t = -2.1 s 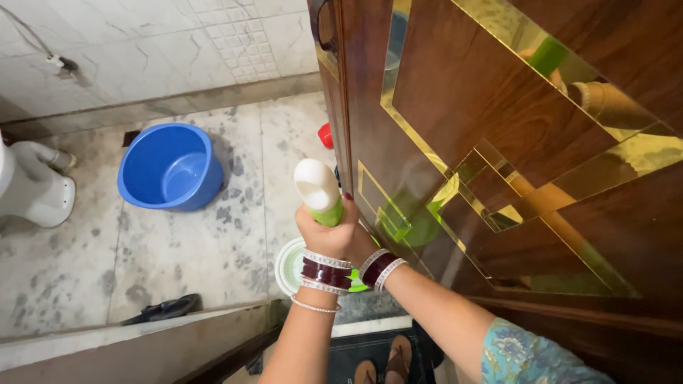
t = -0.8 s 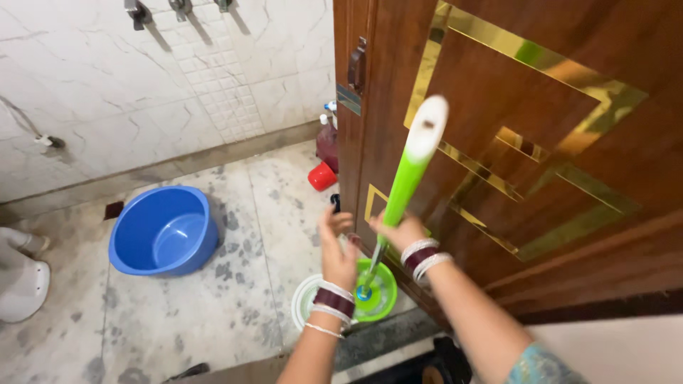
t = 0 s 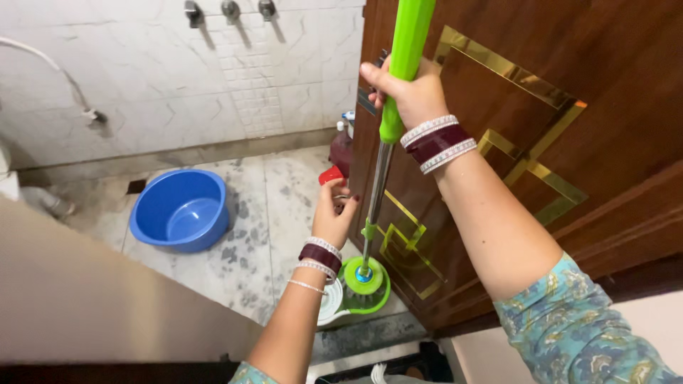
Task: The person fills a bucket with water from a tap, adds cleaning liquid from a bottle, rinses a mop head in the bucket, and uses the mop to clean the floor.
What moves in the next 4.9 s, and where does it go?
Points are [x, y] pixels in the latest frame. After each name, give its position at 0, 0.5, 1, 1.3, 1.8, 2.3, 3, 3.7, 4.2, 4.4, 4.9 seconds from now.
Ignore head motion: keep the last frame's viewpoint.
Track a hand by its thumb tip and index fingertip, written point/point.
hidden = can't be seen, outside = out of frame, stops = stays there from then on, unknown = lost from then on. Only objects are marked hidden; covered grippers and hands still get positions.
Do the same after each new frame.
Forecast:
green-handled spin mop: [388, 144] [355, 144] [330, 184] [326, 199] [311, 201] [315, 148] [327, 167] [315, 225] [313, 165] [313, 183] [319, 229]
left hand: [356, 200]/[343, 183] [355, 186]/[347, 166] [329, 226]/[323, 212] [328, 237]/[321, 219] [330, 211]/[314, 197] [334, 141]/[327, 130] [352, 181]/[342, 176] [327, 231]/[319, 221] [331, 169]/[325, 175] [331, 183]/[322, 172] [334, 225]/[329, 222]
right hand: [367, 69]/[385, 81] [322, 29]/[345, 47] [297, 148]/[314, 152] [293, 195]/[306, 195] [285, 199]/[290, 188] [278, 27]/[280, 56] [308, 104]/[317, 112] [290, 195]/[298, 199] [269, 83]/[281, 94] [269, 128]/[282, 135] [321, 231]/[332, 192]

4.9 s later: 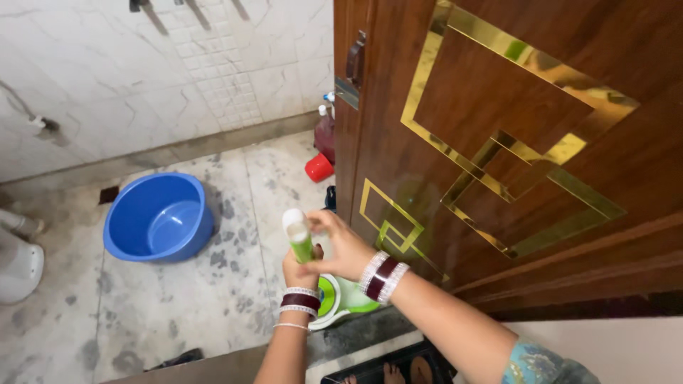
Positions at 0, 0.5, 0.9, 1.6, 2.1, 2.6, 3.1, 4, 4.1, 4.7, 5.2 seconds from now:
green-handled spin mop: [303, 250] [306, 196] [382, 234] [569, 334] outside hidden outside hidden hidden hidden hidden
left hand: [320, 244]/[314, 240] [337, 191]/[331, 185] [373, 244]/[357, 195] [422, 336]/[430, 355] outside outside outside outside outside unknown
right hand: [302, 269]/[312, 219] [331, 298]/[340, 261] [344, 275]/[350, 276] outside outside unknown

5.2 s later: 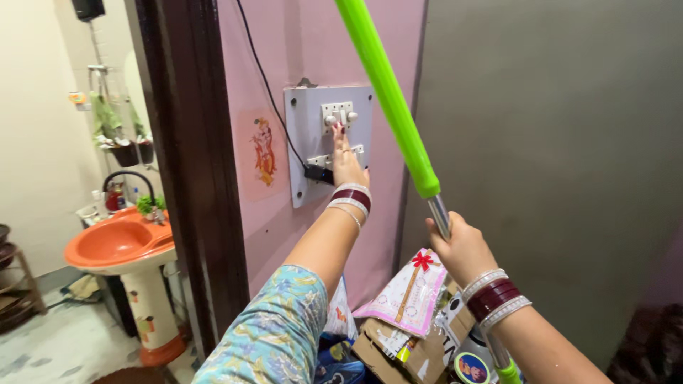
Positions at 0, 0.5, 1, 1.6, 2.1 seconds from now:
green-handled spin mop: [437, 205] [403, 181] [459, 239] outside outside
left hand: [362, 161]/[345, 133] [346, 119]/[335, 119] [419, 200]/[426, 148] outside unknown
right hand: [428, 222]/[441, 236] [397, 197]/[411, 210] [447, 254]/[453, 261] outside outside

